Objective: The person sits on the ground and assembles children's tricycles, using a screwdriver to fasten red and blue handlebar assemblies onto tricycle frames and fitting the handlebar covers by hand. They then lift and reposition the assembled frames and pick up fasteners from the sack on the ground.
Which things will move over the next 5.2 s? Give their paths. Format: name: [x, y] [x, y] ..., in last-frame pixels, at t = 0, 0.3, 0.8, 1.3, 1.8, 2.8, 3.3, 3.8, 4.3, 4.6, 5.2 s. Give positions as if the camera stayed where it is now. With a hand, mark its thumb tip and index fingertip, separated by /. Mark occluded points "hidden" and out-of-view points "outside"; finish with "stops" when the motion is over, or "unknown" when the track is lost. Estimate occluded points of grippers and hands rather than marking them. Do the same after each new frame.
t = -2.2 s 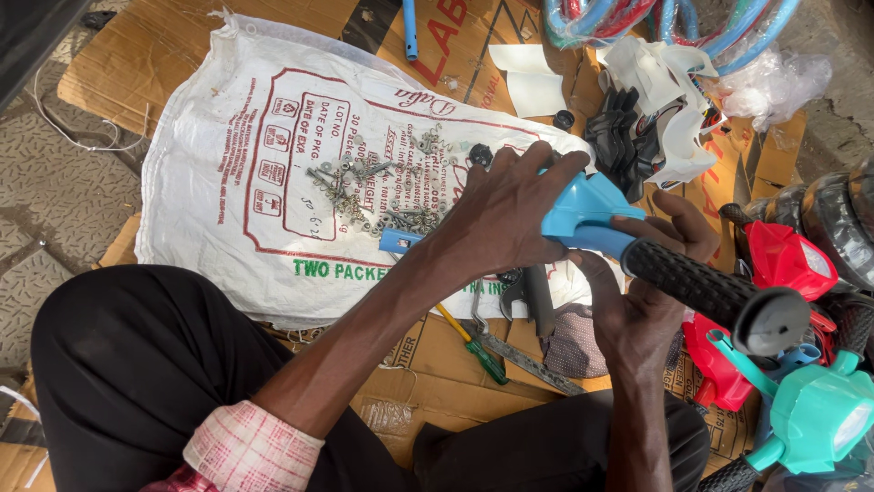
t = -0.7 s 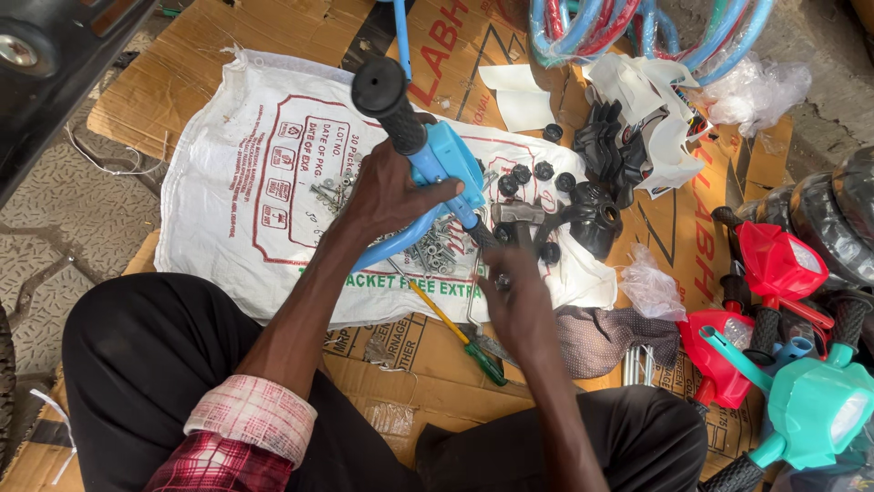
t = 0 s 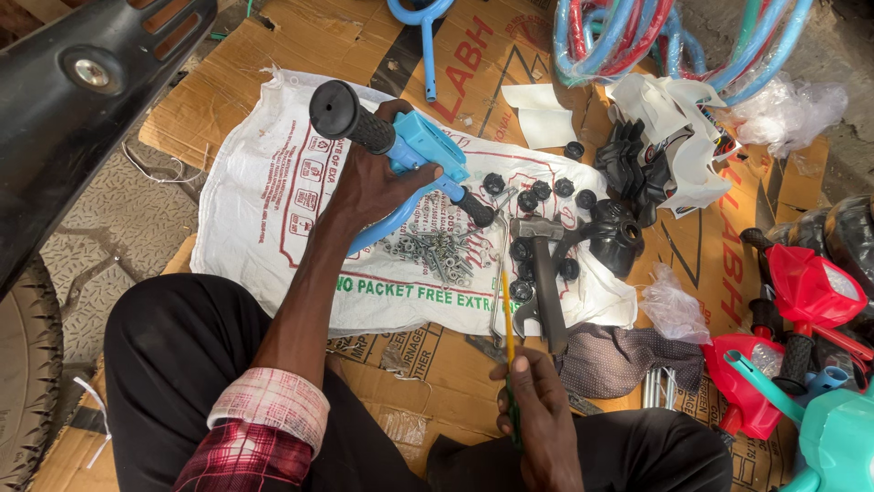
blue tricycle handlebar assembly with black grips: [425, 150] [421, 150] [422, 150] [424, 150] [416, 150] [414, 151] [415, 151] [414, 150] [409, 140] [405, 136] [398, 125]
yellow screwdriver with green handle: [509, 335] [474, 300] [458, 292] [459, 293] [451, 289] [449, 283] [454, 283] [455, 274] [446, 266] [440, 265] [475, 330]
left hand: [437, 175]/[409, 108] [433, 173]/[406, 108] [432, 173]/[406, 108] [433, 175]/[413, 112] [424, 176]/[401, 118] [425, 177]/[405, 122] [424, 179]/[403, 122] [424, 173]/[404, 122] [415, 165]/[393, 114] [419, 163]/[408, 133] [397, 130]/[365, 89]
right hand: [519, 363]/[505, 359] [474, 355]/[486, 320] [464, 346]/[473, 310] [469, 339]/[474, 313] [473, 326]/[465, 315] [462, 332]/[461, 324] [473, 335]/[472, 320] [463, 339]/[469, 325] [470, 315]/[480, 287] [482, 293]/[478, 275] [482, 356]/[487, 338]

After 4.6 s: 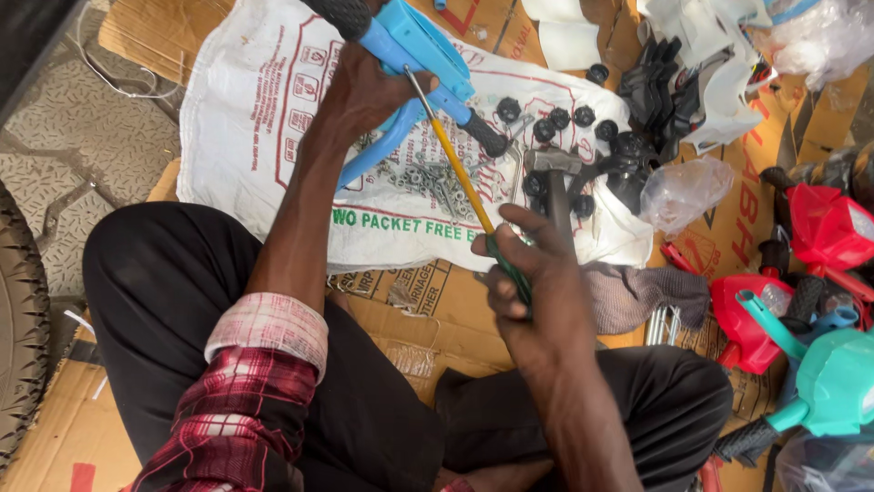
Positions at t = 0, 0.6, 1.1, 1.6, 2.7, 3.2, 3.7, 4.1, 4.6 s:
blue tricycle handlebar assembly with black grips: [417, 52] [412, 35] [490, 74] [455, 23] outside outside outside outside outside
yellow screwdriver with green handle: [472, 198] [496, 269] [493, 261] stops
left hand: [432, 84]/[420, 48] [412, 41]/outside [466, 71]/[468, 26] [473, 91]/outside [425, 54]/outside outside outside outside outside
right hand: [504, 231]/[497, 212] [494, 295]/[499, 277] [628, 37]/[567, 23] outside outside [530, 147]/[525, 150] [446, 199]/[445, 189] [406, 146]/[380, 125] [379, 149]/[369, 136]

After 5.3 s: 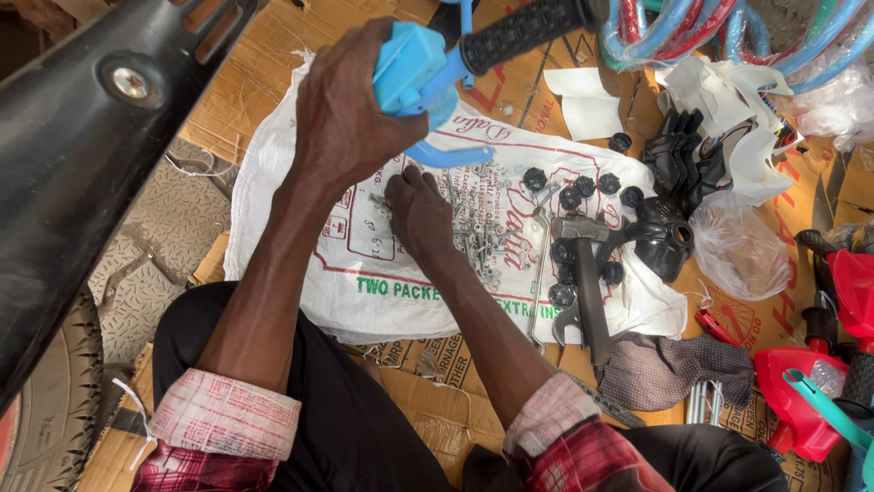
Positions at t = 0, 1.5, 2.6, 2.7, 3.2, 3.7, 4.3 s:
blue tricycle handlebar assembly with black grips: [414, 75] [456, 185] [469, 174] [471, 173] [473, 174] [478, 178] [474, 155]
left hand: [423, 111]/[399, 27] [470, 212]/[463, 175] [476, 217]/[463, 163] [476, 218]/[462, 162] [477, 219]/[463, 164] [484, 218]/[462, 172] [467, 197]/[456, 139]
right hand: [394, 199]/[393, 195] [484, 207]/[484, 200] [481, 204]/[485, 195] [481, 201]/[485, 193] [481, 200]/[485, 199] [483, 206]/[492, 214] [484, 215]/[490, 209]

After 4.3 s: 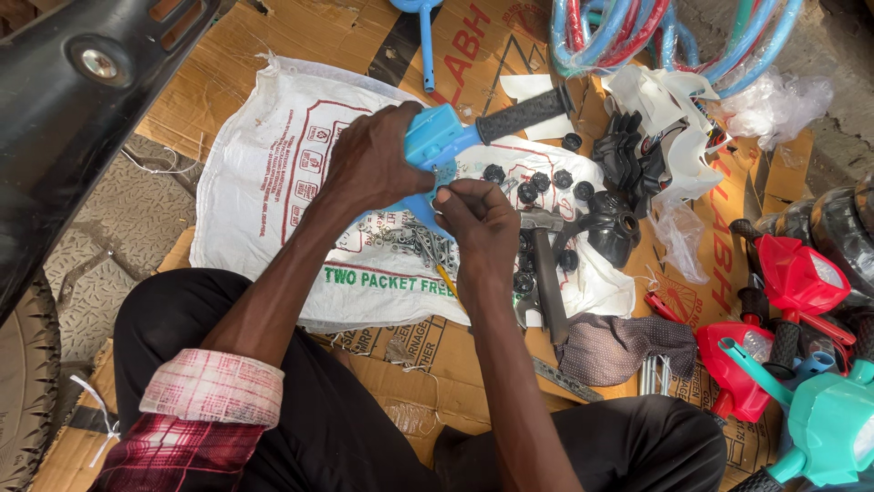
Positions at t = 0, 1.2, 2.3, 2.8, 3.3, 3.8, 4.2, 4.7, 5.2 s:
blue tricycle handlebar assembly with black grips: [433, 142] [414, 115] [423, 119] stops
yellow screwdriver with green handle: hidden [474, 326] [462, 276] [464, 284] [461, 279] [452, 274] [437, 277] [454, 285] [444, 278]
small metal screw: [436, 176] hidden [421, 147] stops
left hand: [427, 181]/[415, 128] [401, 152]/[404, 78] [421, 156]/[421, 82] [413, 161]/[420, 86] [412, 160]/[427, 95] [410, 159]/[424, 89] [407, 157]/[424, 94] [412, 151]/[419, 92] [405, 150]/[418, 89]
right hand: [443, 195]/[448, 191] [487, 351]/[479, 348] [463, 334]/[478, 297] [485, 325]/[465, 299] [465, 329]/[479, 302] [485, 316]/[454, 300] [441, 329]/[457, 300] [469, 330]/[463, 304] [477, 311]/[451, 297]

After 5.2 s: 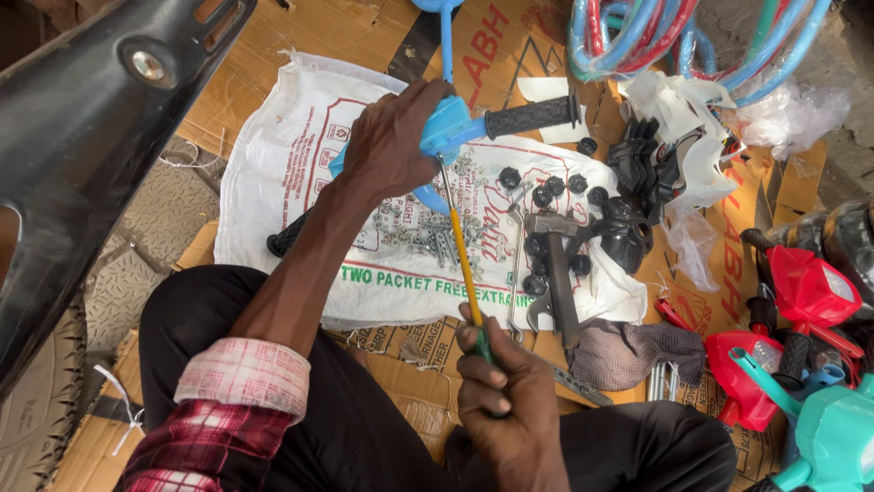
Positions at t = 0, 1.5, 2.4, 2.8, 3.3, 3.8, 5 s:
yellow screwdriver with green handle: [468, 284] [480, 277] [474, 280] [480, 277] [484, 279] [474, 278] [476, 268]
right hand: [499, 317]/[473, 303] [482, 337]/[492, 317] [502, 313]/[470, 302] [492, 319]/[508, 301] [475, 329]/[481, 309] [476, 326]/[484, 302] [494, 315]/[490, 297]

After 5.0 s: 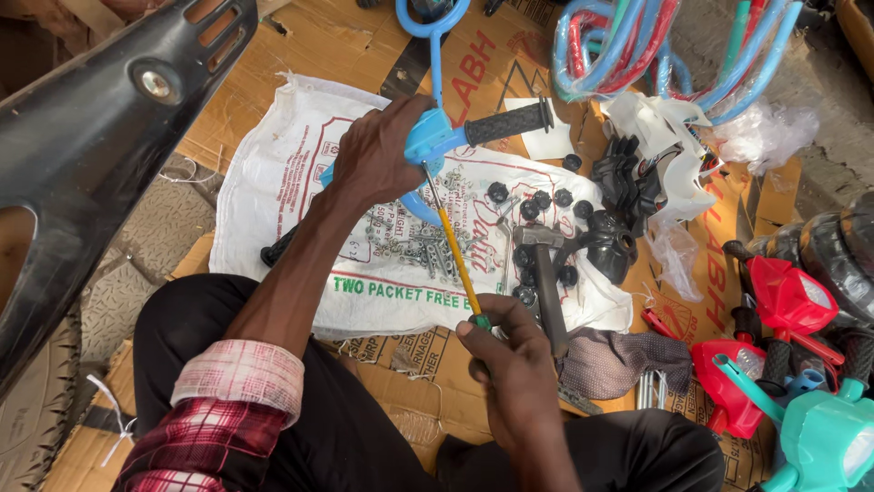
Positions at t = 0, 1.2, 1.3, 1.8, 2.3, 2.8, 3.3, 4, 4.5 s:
blue tricycle handlebar assembly with black grips: [430, 139] [430, 140] [429, 140] [428, 139] [426, 135] [421, 139] [406, 149] stops
yellow screwdriver with green handle: [463, 273] [468, 277] [465, 274] [460, 273] [460, 267] [474, 269] [426, 299] [415, 294] [417, 296]
left hand: [426, 162]/[429, 104] [425, 161]/[428, 104] [425, 163]/[427, 103] [416, 163]/[426, 103] [409, 160]/[423, 100] [403, 186]/[409, 97] [361, 207]/[384, 107] [364, 211]/[381, 119] [355, 198]/[379, 122]
right hand: [481, 318]/[477, 301] [500, 305]/[481, 289] [481, 314]/[476, 294] [489, 304]/[473, 292] [467, 309]/[480, 291] [507, 304]/[492, 297] [432, 342]/[442, 318] [426, 343]/[431, 314] [423, 334]/[439, 310]

